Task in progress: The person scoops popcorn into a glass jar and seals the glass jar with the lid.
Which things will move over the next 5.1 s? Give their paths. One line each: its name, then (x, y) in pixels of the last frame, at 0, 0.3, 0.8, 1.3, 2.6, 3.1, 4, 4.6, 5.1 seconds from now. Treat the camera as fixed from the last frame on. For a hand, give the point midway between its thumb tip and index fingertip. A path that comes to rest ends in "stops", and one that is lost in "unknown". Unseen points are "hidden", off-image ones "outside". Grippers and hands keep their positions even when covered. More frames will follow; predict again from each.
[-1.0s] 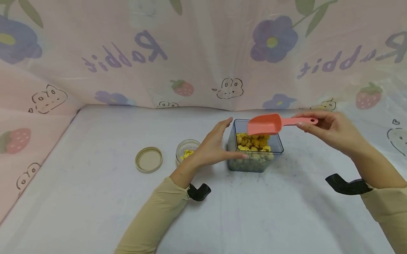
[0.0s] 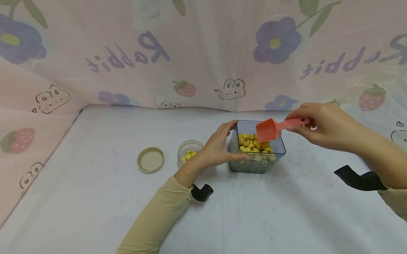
pink plastic scoop: (274, 128) (277, 128) (273, 131) (268, 135) (265, 137) (268, 135) (273, 129) (266, 126) (256, 125)
left hand: (245, 139) (245, 138) (245, 139) (245, 139) (245, 139) (245, 138) (245, 138) (241, 139) (209, 140)
right hand: (292, 128) (293, 128) (288, 129) (288, 133) (287, 136) (290, 137) (298, 132) (292, 128) (281, 126)

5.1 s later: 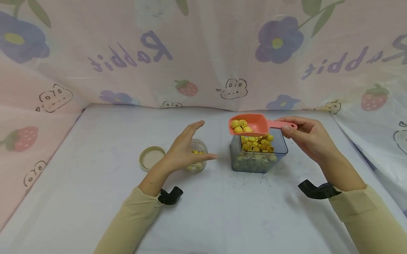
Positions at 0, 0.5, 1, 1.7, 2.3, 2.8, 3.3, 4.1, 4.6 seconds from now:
pink plastic scoop: (258, 125) (239, 126) (229, 130) (220, 135) (216, 140) (217, 139) (226, 135) (255, 124) (271, 121)
left hand: (211, 139) (199, 148) (197, 152) (197, 153) unknown
right hand: (283, 126) (264, 125) (252, 128) (241, 131) (235, 137) (235, 136) (248, 132) (280, 124) (297, 124)

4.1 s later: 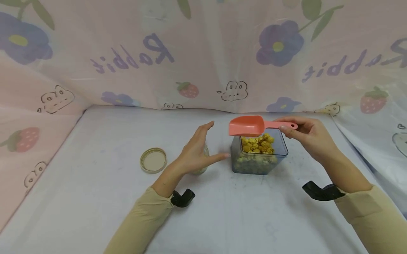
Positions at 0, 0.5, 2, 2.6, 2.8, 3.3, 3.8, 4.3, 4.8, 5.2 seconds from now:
pink plastic scoop: (256, 126) (271, 123) (272, 132) (273, 133) (273, 134) (266, 136) (267, 137) (261, 139) (259, 138) (264, 136)
left hand: (223, 138) (238, 136) (250, 138) stops
right hand: (281, 126) (298, 126) (290, 129) (290, 131) (289, 131) (284, 134) (286, 135) (280, 136) (279, 137) (284, 136)

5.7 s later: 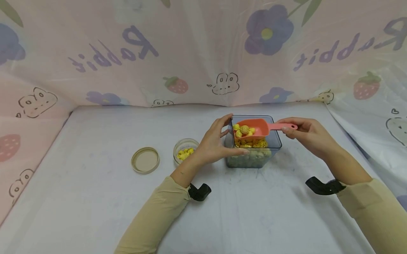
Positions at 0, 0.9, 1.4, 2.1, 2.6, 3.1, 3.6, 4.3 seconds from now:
pink plastic scoop: (259, 128) (267, 123) (255, 120) (229, 122) (217, 128) (213, 131) (212, 134) (210, 137)
left hand: (242, 132) (241, 132) (219, 134) (193, 145) (191, 150) stops
right hand: (282, 128) (290, 125) (280, 121) (253, 121) (240, 125) (235, 127) (233, 128) (228, 133)

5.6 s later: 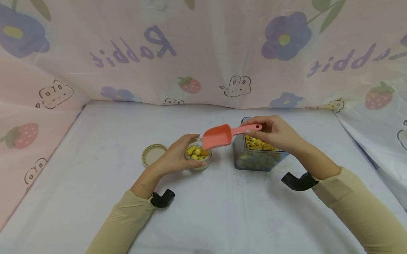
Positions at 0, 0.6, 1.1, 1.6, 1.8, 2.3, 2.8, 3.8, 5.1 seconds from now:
pink plastic scoop: (225, 135) (237, 128) (246, 124) (259, 122) (265, 122) (277, 125) (280, 128) (275, 132) (263, 139)
left hand: (203, 150) (209, 139) (216, 135) (228, 134) (233, 134) (244, 135) (254, 134) stops
right hand: (246, 131) (259, 126) (271, 124) (285, 123) (291, 124) (304, 126) (306, 129) (296, 129) (281, 137)

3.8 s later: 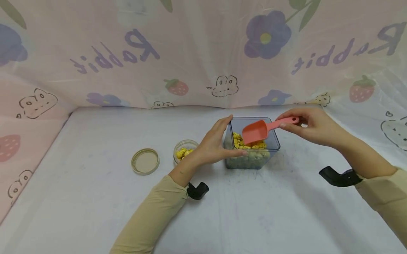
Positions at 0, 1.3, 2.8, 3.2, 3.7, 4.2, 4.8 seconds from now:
pink plastic scoop: (263, 130) (250, 138) (250, 133) (253, 134) (257, 132) (262, 130) (258, 125)
right hand: (282, 126) (268, 135) (268, 129) (273, 130) (279, 131) (284, 131) (282, 126)

